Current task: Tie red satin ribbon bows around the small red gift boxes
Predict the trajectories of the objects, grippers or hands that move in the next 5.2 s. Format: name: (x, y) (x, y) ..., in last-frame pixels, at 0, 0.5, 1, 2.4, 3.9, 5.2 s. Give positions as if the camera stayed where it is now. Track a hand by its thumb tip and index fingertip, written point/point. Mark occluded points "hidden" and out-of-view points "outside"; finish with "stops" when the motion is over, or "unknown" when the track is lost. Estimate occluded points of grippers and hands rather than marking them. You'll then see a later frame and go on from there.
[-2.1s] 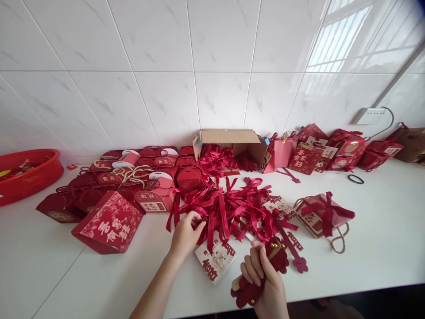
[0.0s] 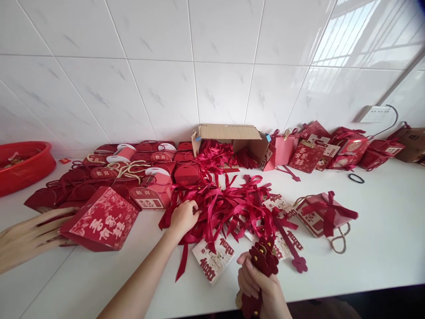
bunch of dark red flower-ended handle straps: (258, 275) (243, 277) (242, 266) (271, 263) (253, 264) (253, 269)
dark red handle strap: hidden (184, 222) (225, 257) hidden hidden hidden
left hand: (199, 211)/(198, 212) (182, 226)/(179, 230) (217, 264)/(217, 267) (198, 189)/(200, 189) (223, 218)/(230, 215) (197, 202)/(203, 198)
right hand: (248, 259)/(238, 265) (233, 255)/(224, 261) (237, 244)/(231, 251) (260, 247)/(255, 245) (240, 261)/(232, 265) (246, 258)/(240, 258)

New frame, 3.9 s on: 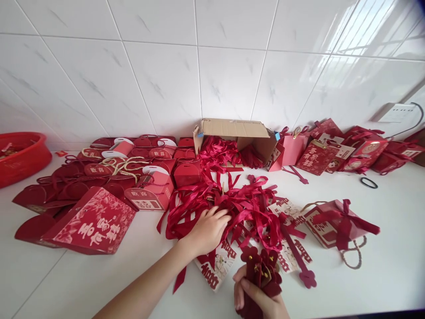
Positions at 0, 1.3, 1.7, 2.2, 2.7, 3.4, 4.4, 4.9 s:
bunch of dark red flower-ended handle straps: (260, 281) (258, 285) (259, 284) (260, 290) (262, 290) (233, 289) (269, 299) (300, 245)
pile of red satin ribbons: (224, 211) (229, 213) (225, 214) (224, 215) (225, 214) (221, 226) (221, 226) (225, 215)
red handle strap with gold back: hidden hidden hidden hidden hidden (221, 291) (268, 266) hidden
left hand: (225, 223)/(234, 219) (198, 203)/(204, 199) (209, 199)/(211, 197) (202, 209)/(209, 200) (204, 206)/(207, 206) (224, 274)/(227, 283) (253, 299)/(258, 270) (228, 202)/(232, 202)
right hand: (245, 278)/(235, 279) (251, 271)/(244, 270) (253, 270)/(247, 269) (254, 270)/(248, 270) (255, 272)/(250, 270) (214, 316)/(229, 303) (271, 271)/(263, 284) (294, 244)/(297, 244)

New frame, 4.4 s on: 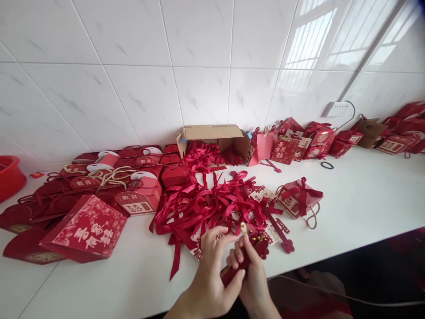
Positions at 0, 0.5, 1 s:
bunch of dark red flower-ended handle straps: (244, 257) (274, 221) hidden
pile of red satin ribbons: (203, 208) (210, 206) (212, 208)
left hand: (233, 260)/(234, 236) (212, 196)/(216, 196) (197, 185)/(198, 185)
right hand: (245, 237)/(241, 250) (270, 222)/(273, 221) unknown

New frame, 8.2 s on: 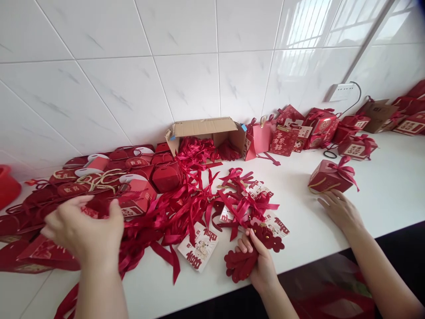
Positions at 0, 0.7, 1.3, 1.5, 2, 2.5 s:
bunch of dark red flower-ended handle straps: (253, 253) (253, 254) (236, 244) (233, 242) (233, 245) (257, 246)
dark red handle strap: (214, 211) (210, 213) (215, 227) (222, 230) (220, 230) hidden
right hand: (252, 230)/(251, 238) (251, 232)/(248, 237) (233, 230)/(232, 237) (228, 237)/(230, 240) (229, 229)/(229, 230) (255, 225)/(244, 220)

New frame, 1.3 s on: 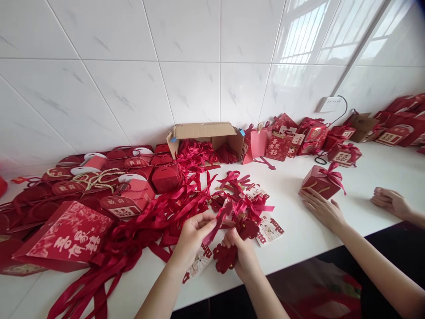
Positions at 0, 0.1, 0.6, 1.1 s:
bunch of dark red flower-ended handle straps: (236, 242) (233, 240) (233, 243) (254, 245)
left hand: (217, 220)/(218, 220) (221, 228)/(222, 228) (215, 227)/(215, 230) (168, 191)/(156, 182)
right hand: (233, 229)/(231, 236) (228, 235)/(229, 238) (229, 228)/(228, 229) (253, 226)/(242, 220)

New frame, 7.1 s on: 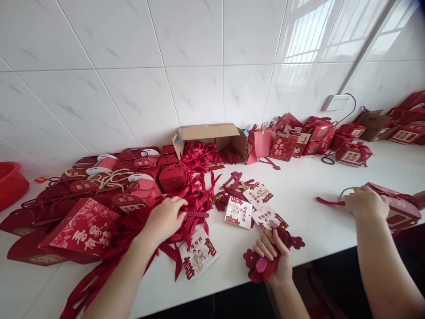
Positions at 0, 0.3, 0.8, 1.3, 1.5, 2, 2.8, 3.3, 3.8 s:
bunch of dark red flower-ended handle straps: hidden (271, 252) (250, 245) (254, 246) (255, 246) (256, 247) (230, 258) (244, 250) (261, 243)
dark red handle strap: (195, 214) (207, 222) (235, 240) hidden hidden hidden hidden hidden hidden
red handle strap with gold back: hidden hidden hidden hidden (194, 174) (157, 195) (217, 250) (229, 248) (253, 243)
left hand: (179, 211)/(183, 206) (187, 210)/(188, 213) (228, 227)/(229, 227) (197, 185)/(201, 185) (192, 175)/(193, 174) (156, 182)/(151, 180) (202, 273)/(211, 276) (210, 260)/(221, 266) (229, 219)/(225, 214)

